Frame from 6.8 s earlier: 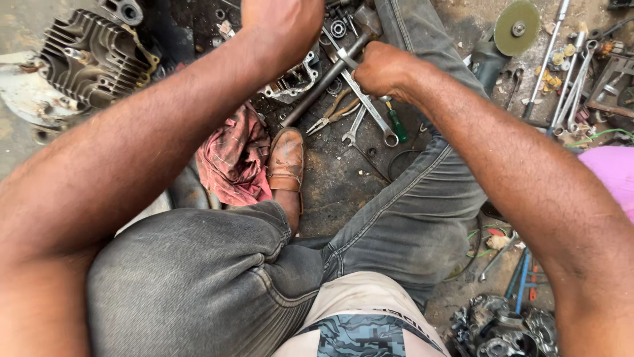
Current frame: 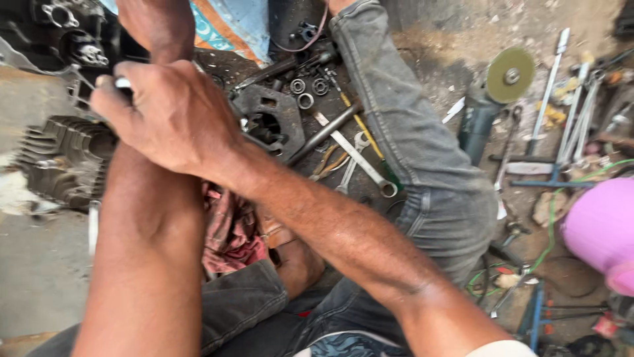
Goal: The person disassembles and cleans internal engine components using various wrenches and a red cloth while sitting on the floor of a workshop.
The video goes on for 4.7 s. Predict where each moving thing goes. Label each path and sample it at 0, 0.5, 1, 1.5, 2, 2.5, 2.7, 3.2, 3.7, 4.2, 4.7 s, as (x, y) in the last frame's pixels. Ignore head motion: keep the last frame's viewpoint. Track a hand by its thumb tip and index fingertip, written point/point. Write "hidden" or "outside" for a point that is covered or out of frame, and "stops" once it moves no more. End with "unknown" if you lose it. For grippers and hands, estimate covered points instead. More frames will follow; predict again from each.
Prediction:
metal cylinder head cover with rocker arms: hidden (244, 140) (244, 140) (244, 140) (244, 140) (244, 140) (244, 140) (219, 142) (212, 142) (227, 154) (226, 157)
long silver ring wrench: hidden (216, 100) (218, 120) (220, 138) (278, 142) hidden hidden hidden (204, 178) (213, 192) (211, 194)
silver double-ended ring wrench: (123, 83) (144, 126) (404, 188) (394, 236) (356, 267) (362, 334) (364, 356) hidden (328, 342) outside outside
L-shaped hex key: hidden hidden hidden hidden hidden hidden hidden (301, 224) (293, 176) (289, 150) (288, 152)
right hand: (99, 90)/(126, 103) (110, 133)/(138, 145) (295, 186)/(283, 190) (381, 91)/(374, 115) (348, 116)/(356, 111) (332, 130)/(337, 122) (332, 136)/(335, 134) (317, 224)/(318, 215) (324, 193)/(330, 182) (324, 159)/(329, 148) (291, 165)/(287, 164)

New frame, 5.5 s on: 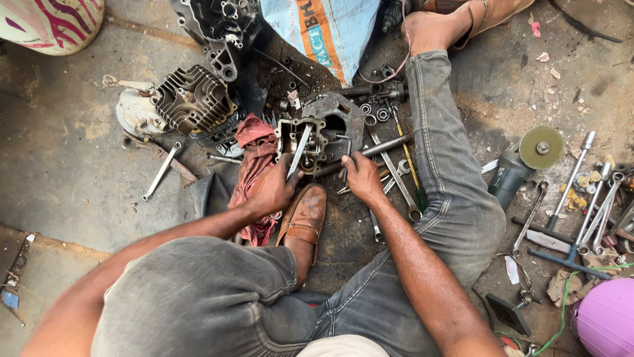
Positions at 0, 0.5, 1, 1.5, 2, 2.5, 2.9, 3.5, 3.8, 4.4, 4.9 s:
metal cylinder head cover with rocker arms: (301, 145) (304, 141) (329, 129) (329, 129) (329, 129) (336, 132) (333, 148) stops
long silver ring wrench: (298, 153) (302, 155) (266, 165) (265, 170) stops
L-shaped hex key: (347, 154) (349, 154) (374, 143) (376, 138) (375, 139) (349, 169) (329, 192) (331, 193) (330, 194) (358, 221) (366, 213)
left hand: (300, 171)/(290, 156) (294, 171)/(292, 164) (264, 185)/(255, 178) (262, 188)/(253, 178) (261, 190)/(255, 180) stops
right hand: (345, 157)/(344, 165) (348, 156)/(345, 164) (373, 147)/(368, 155) (374, 148)/(371, 155) (373, 150)/(370, 148) (358, 165)/(351, 156) (347, 198)/(341, 193) (347, 198)/(344, 193) (347, 202)/(343, 197) (372, 221)/(376, 211) (360, 175)/(367, 166)

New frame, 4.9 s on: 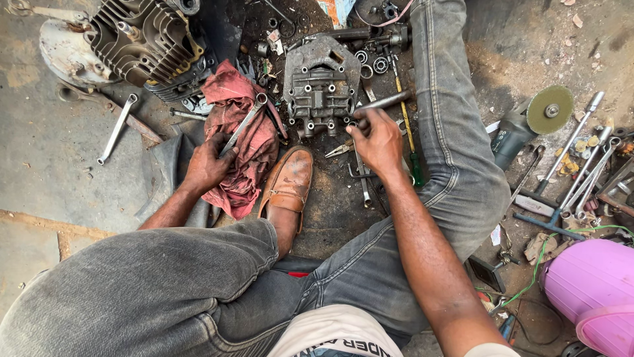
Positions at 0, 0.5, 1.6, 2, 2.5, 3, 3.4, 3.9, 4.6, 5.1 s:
metal cylinder head cover with rocker arms: (319, 98) (319, 98) (319, 99) (322, 97) (323, 97) (328, 89) (324, 91) (322, 91) (332, 89) (317, 77)
right hand: (351, 130)/(359, 120) (349, 117)/(361, 112) (351, 118)/(347, 121) (357, 114)/(349, 120) (347, 119)/(337, 133) (355, 113)/(346, 121) (354, 113)/(346, 122) (318, 143)/(335, 102) (348, 106)/(355, 86) (351, 100)/(367, 88)

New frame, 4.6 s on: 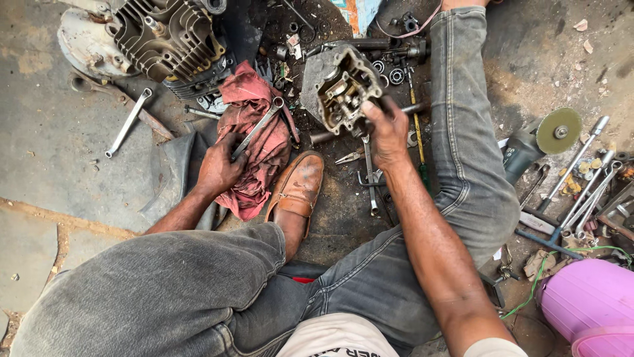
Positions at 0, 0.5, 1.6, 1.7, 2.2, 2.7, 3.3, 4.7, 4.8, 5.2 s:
metal cylinder head cover with rocker arms: (348, 91) (332, 78) (332, 78) (332, 78) (334, 75) (332, 75) (335, 85) stops
long silver ring wrench: hidden hidden hidden hidden hidden hidden (199, 134) (118, 159) stops
red cloth: (255, 142) (255, 142) (255, 142) (255, 142) (255, 142) (255, 142) (255, 142) (323, 110) (349, 103) (325, 132)
small dark-stained red rag: hidden hidden hidden hidden hidden hidden hidden (195, 128) (201, 142) (227, 195)
left hand: (247, 152)/(242, 137) (246, 150)/(239, 137) (246, 151)/(240, 136) (246, 151)/(240, 136) (245, 150)/(240, 135) (245, 150)/(239, 135) (198, 159)/(188, 147) (308, 158)/(285, 101) (296, 159)/(290, 113) (306, 220)/(276, 87)
right hand: (365, 110)/(369, 90) (365, 103)/(381, 93) (355, 109)/(363, 98) (354, 109)/(364, 99) (353, 111)/(362, 102) (345, 114)/(360, 102) (304, 162)/(302, 144) (388, 115)/(382, 116) (450, 67)/(450, 65) (344, 106)/(305, 76)

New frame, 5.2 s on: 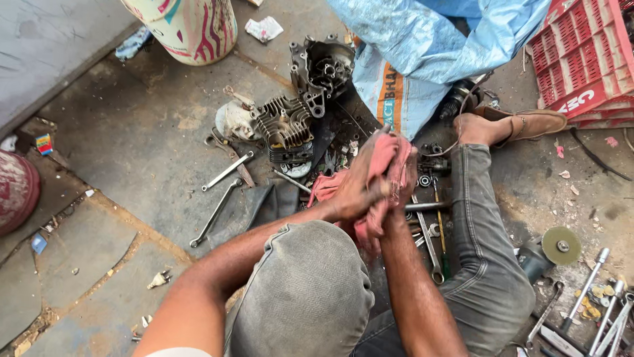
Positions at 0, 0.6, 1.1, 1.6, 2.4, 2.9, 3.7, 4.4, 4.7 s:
red cloth: (386, 178) (337, 168) (396, 150) (380, 146) (328, 144) (343, 135) (330, 133) (333, 166) (316, 146)
small dark-stained red rag: (327, 187) (363, 139) (393, 99) (354, 124) (409, 121) stops
left hand: (385, 180)/(380, 128) (325, 126)/(302, 114) (390, 192)/(398, 150) (394, 153)/(390, 120) (316, 111)/(336, 110) (336, 102)/(361, 95) (320, 121)/(335, 116) (347, 155)/(348, 143) (330, 129)/(337, 122)
right hand: (407, 150)/(386, 138) (343, 201)/(343, 181) (418, 124)/(397, 109) (363, 145)/(354, 124) (354, 169)/(364, 147) (361, 142)/(350, 118) (345, 156)/(350, 115) (356, 168)/(339, 164) (333, 172)/(314, 161)

